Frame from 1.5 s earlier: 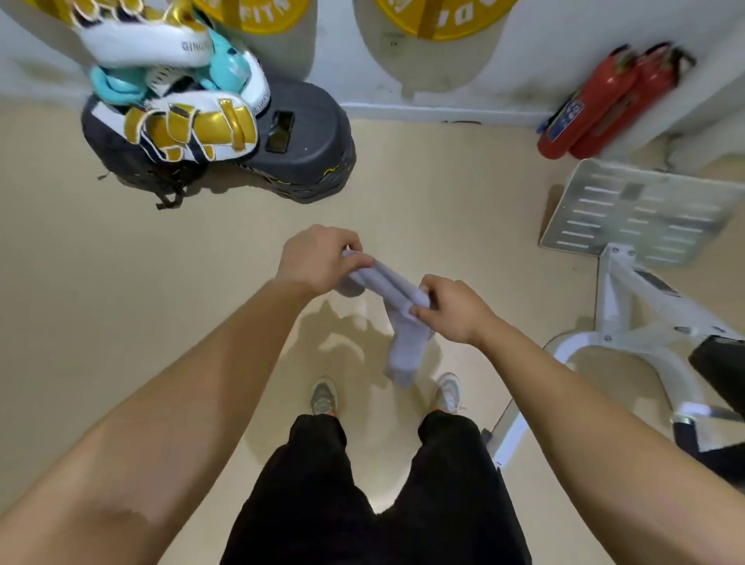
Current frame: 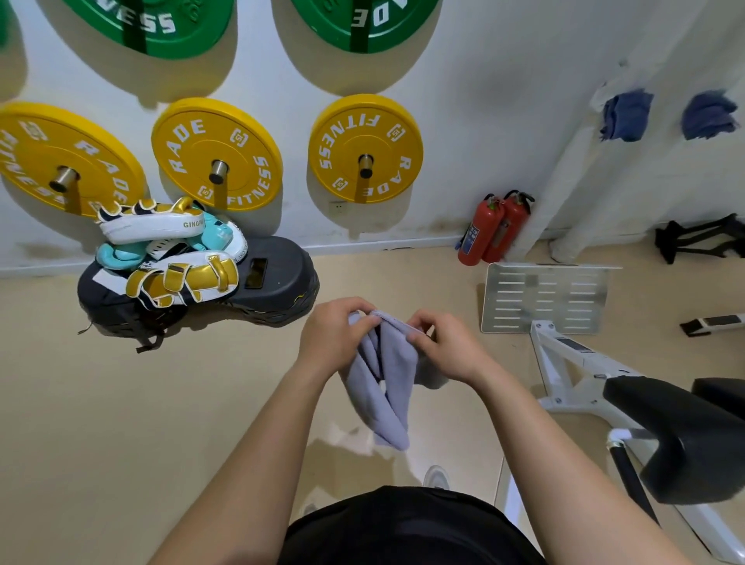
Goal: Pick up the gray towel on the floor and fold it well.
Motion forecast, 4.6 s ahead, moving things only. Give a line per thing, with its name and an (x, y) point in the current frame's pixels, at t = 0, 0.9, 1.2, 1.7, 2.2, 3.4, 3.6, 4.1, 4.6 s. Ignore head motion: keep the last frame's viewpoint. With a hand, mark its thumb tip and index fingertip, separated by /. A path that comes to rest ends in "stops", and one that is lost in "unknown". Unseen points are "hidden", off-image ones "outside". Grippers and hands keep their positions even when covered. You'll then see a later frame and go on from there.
gray towel: (385, 373) (393, 364) (388, 371) (386, 334) (367, 346) (388, 348) (388, 345) (361, 338) (338, 314)
left hand: (375, 315)/(376, 318) (386, 321)/(388, 299) (387, 322)/(388, 297) (352, 311)/(348, 310) (361, 302)/(370, 295) (375, 309)/(384, 303) (372, 302)/(382, 299) (341, 280)/(354, 274) (275, 252)/(284, 243)
right hand: (412, 336)/(410, 339) (403, 323)/(400, 303) (390, 327)/(390, 330) (415, 309)/(414, 311) (396, 323)/(391, 314) (384, 301)/(392, 309) (391, 310)/(379, 300) (392, 341)/(398, 336) (445, 346)/(436, 341)

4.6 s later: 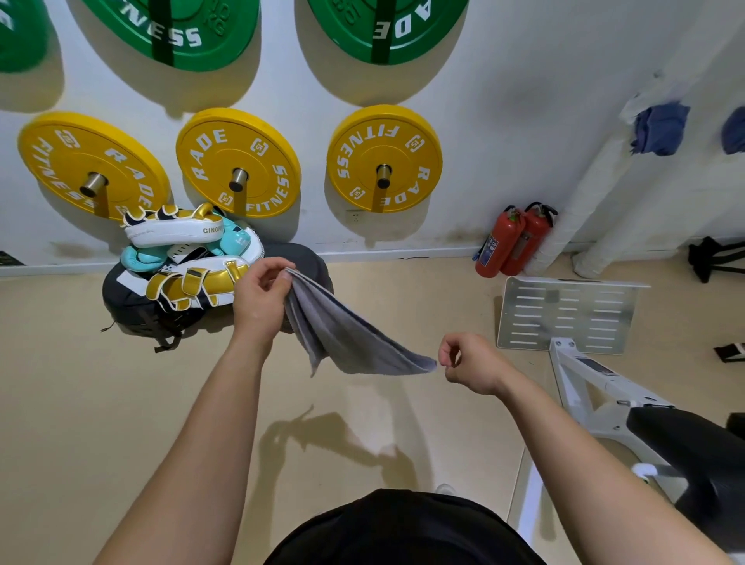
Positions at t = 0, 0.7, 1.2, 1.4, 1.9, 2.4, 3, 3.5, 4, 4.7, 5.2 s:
gray towel: (346, 335) (331, 352) (323, 327) (324, 317) (323, 358) (355, 350) (408, 338) (398, 325) (391, 356) (391, 367) (393, 358)
left hand: (284, 271)/(293, 263) (305, 288)/(317, 282) (313, 276)/(324, 269) (307, 270)/(318, 262) (270, 284)/(280, 275) (265, 303)/(270, 295) (298, 327)/(306, 322) (298, 304)/(305, 299) (343, 312)/(343, 314) (384, 351)/(400, 337) (348, 346)/(342, 340)
right hand: (456, 373)/(446, 368) (343, 371)/(347, 341) (369, 386)/(371, 370) (343, 373)/(352, 354) (402, 370)/(399, 369) (438, 364)/(429, 376) (470, 293)/(469, 296) (480, 278)/(481, 283) (431, 313)/(432, 322) (397, 341)/(402, 337) (424, 321)/(421, 324)

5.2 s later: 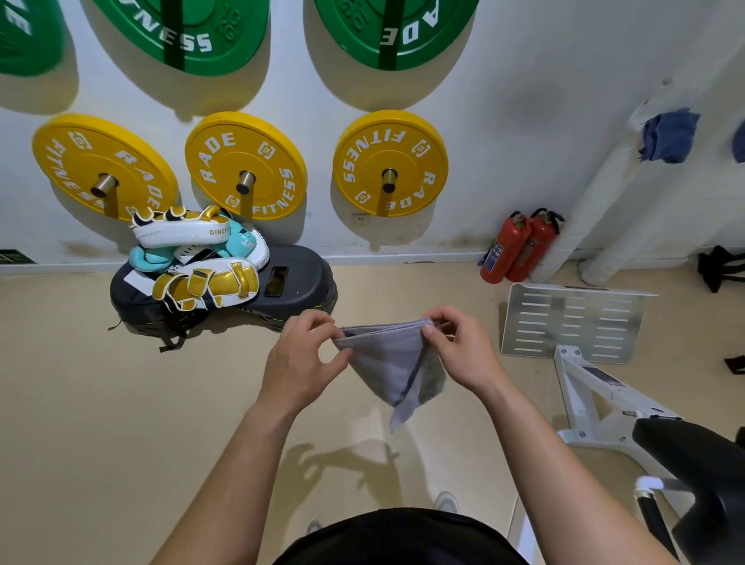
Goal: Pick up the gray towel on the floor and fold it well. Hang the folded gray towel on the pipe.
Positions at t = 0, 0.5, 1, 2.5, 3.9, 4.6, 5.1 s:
gray towel: (393, 363) (371, 344) (388, 336) (408, 346) (590, 280) (641, 137) outside
left hand: (349, 350)/(343, 344) (367, 316)/(359, 280) (379, 346)/(368, 322) (401, 314)/(400, 330) (561, 237)/(549, 252) (624, 107)/(610, 120) outside
right hand: (425, 327)/(422, 329) (402, 326)/(399, 297) (371, 278)/(374, 283) (414, 320)/(417, 327) (618, 274)/(620, 260) (680, 111)/(676, 128) outside

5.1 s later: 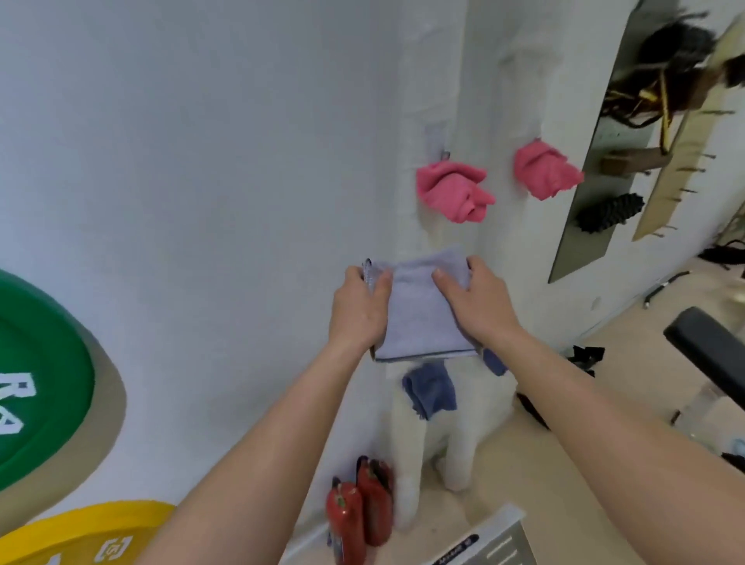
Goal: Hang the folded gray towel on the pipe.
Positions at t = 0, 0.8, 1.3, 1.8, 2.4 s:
gray towel: (419, 308) outside outside outside outside
left hand: (385, 269)/(374, 285) outside outside outside outside
right hand: (438, 268)/(451, 274) outside outside outside outside

